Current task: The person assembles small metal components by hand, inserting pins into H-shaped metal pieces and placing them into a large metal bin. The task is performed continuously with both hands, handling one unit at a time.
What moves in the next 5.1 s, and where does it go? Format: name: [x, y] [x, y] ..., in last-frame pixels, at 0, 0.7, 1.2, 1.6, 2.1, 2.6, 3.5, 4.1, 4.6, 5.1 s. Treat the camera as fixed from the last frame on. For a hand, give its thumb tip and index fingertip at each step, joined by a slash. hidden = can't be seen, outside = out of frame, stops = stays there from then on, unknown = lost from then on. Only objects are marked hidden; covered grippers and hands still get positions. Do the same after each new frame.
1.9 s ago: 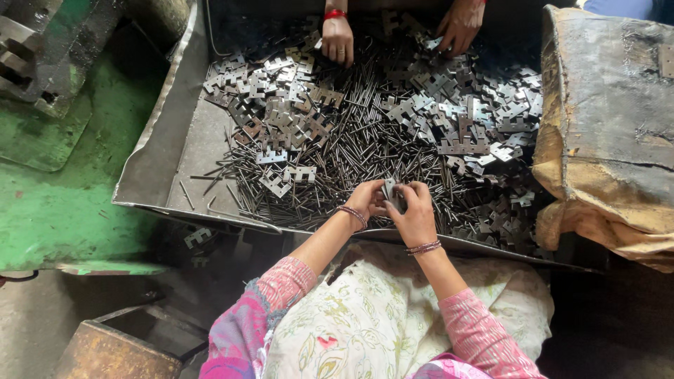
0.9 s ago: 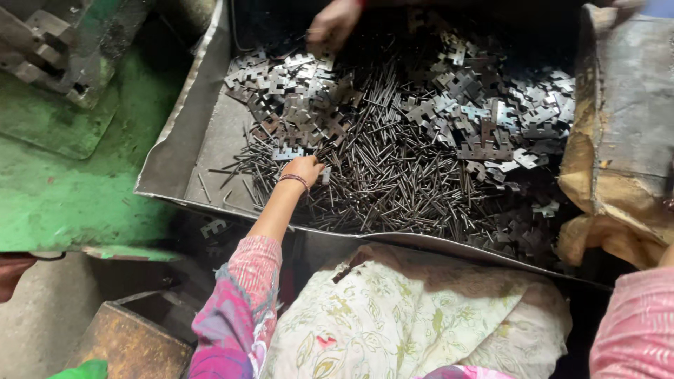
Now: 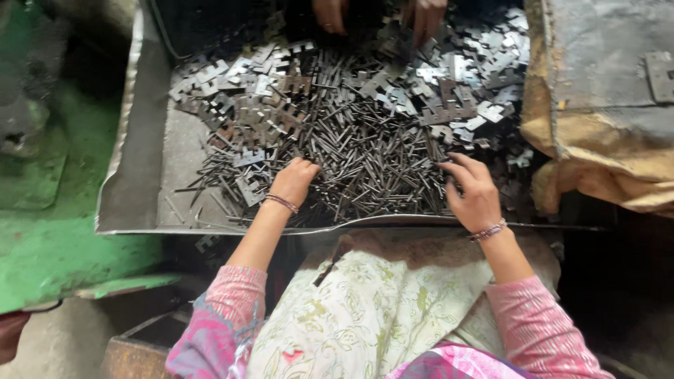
notched metal hinge leaf: [295, 178] [343, 175] [347, 184] [347, 187] [349, 184] [348, 177] [357, 175] [431, 140] hidden hidden
notched metal hinge leaf: hidden hidden [409, 164] [408, 165] [353, 183] [354, 177] [363, 176] [435, 141] hidden hidden
left hand: [304, 178]/[315, 171] [345, 163]/[338, 149] [349, 175]/[348, 161] [352, 173]/[353, 162] [343, 170]/[350, 164] [347, 171]/[353, 161] [354, 175]/[358, 161] [344, 169]/[357, 167] [359, 175]/[368, 171] [246, 166]/[246, 162]
right hand: [451, 178]/[444, 161] [453, 135]/[456, 129] [412, 177]/[414, 160] [409, 173]/[415, 163] [346, 188]/[361, 183] [345, 190]/[357, 177] [352, 190]/[365, 172] [429, 151]/[427, 142] unknown

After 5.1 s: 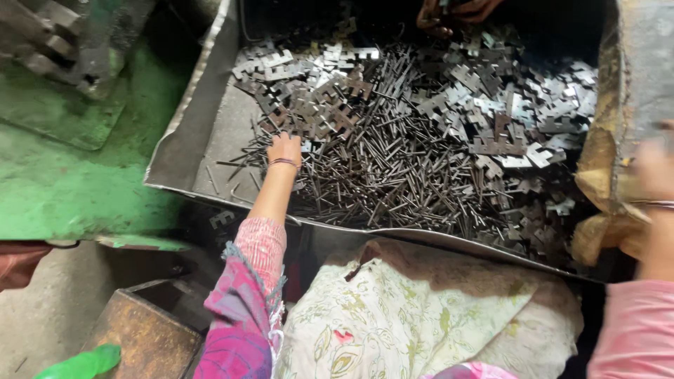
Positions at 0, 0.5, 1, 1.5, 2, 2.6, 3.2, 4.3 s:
notched metal hinge leaf: [302, 146] [320, 147] [344, 149] [377, 151] [447, 213] [433, 192] [414, 194] [409, 215]
notched metal hinge leaf: [489, 165] [489, 165] [489, 165] [489, 165] [489, 165] [489, 165] [485, 163] [414, 215]
left hand: [295, 148]/[296, 144] [332, 144]/[336, 137] [338, 177]/[344, 175] [369, 161]/[371, 144] [438, 215]/[443, 203] [426, 196]/[431, 190] [409, 189]/[417, 184] [406, 187]/[416, 197]
right hand: [610, 146]/[618, 138] [462, 192]/[459, 182] [466, 199]/[464, 188] [460, 199]/[459, 185] [459, 204]/[471, 193] [436, 196]/[444, 184] [483, 171]/[490, 161] [429, 217]/[408, 204]

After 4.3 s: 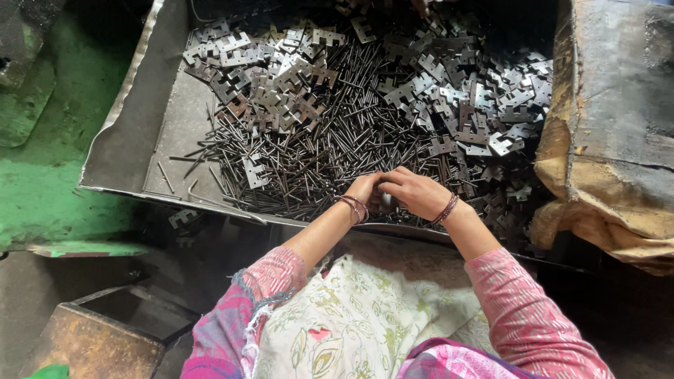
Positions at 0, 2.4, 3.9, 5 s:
notched metal hinge leaf: [383, 197] [663, 130] [665, 140] hidden
notched metal hinge leaf: [388, 198] [669, 132] outside hidden
notched metal hinge leaf: [255, 172] [251, 153] [381, 167] [375, 173]
notched metal hinge leaf: hidden hidden [436, 144] [394, 181]
left hand: [379, 172]/[389, 182] [253, 158]/[238, 139] [383, 158]/[385, 157] [373, 163]/[375, 160]
right hand: [402, 199]/[382, 186] [657, 137]/[662, 114] [447, 152]/[442, 137] [391, 184]/[395, 181]

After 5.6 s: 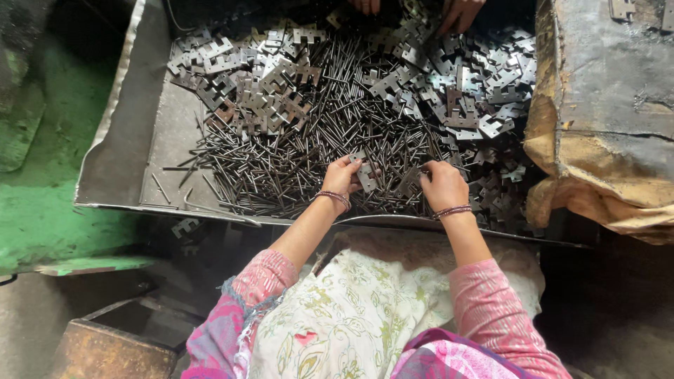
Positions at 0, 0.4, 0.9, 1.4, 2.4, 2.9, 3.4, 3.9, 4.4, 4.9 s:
notched metal hinge leaf: [363, 172] [365, 176] [365, 179] [367, 185] [410, 164] [490, 150] [579, 136] outside stops
notched metal hinge leaf: [411, 180] [407, 180] [400, 176] [376, 184] [415, 164] [500, 153] [596, 140] outside stops
left hand: [358, 161]/[366, 159] [359, 163]/[365, 161] [361, 165]/[370, 164] [364, 167]/[374, 172] [368, 164]/[369, 147] [261, 123]/[262, 117] [274, 124]/[277, 124] [371, 149]/[377, 138] [380, 148]/[379, 145] [383, 154]/[382, 149]
right hand: [420, 175]/[422, 169] [412, 181]/[419, 162] [416, 167]/[411, 159] [378, 165]/[371, 156] [414, 172]/[416, 147] unknown

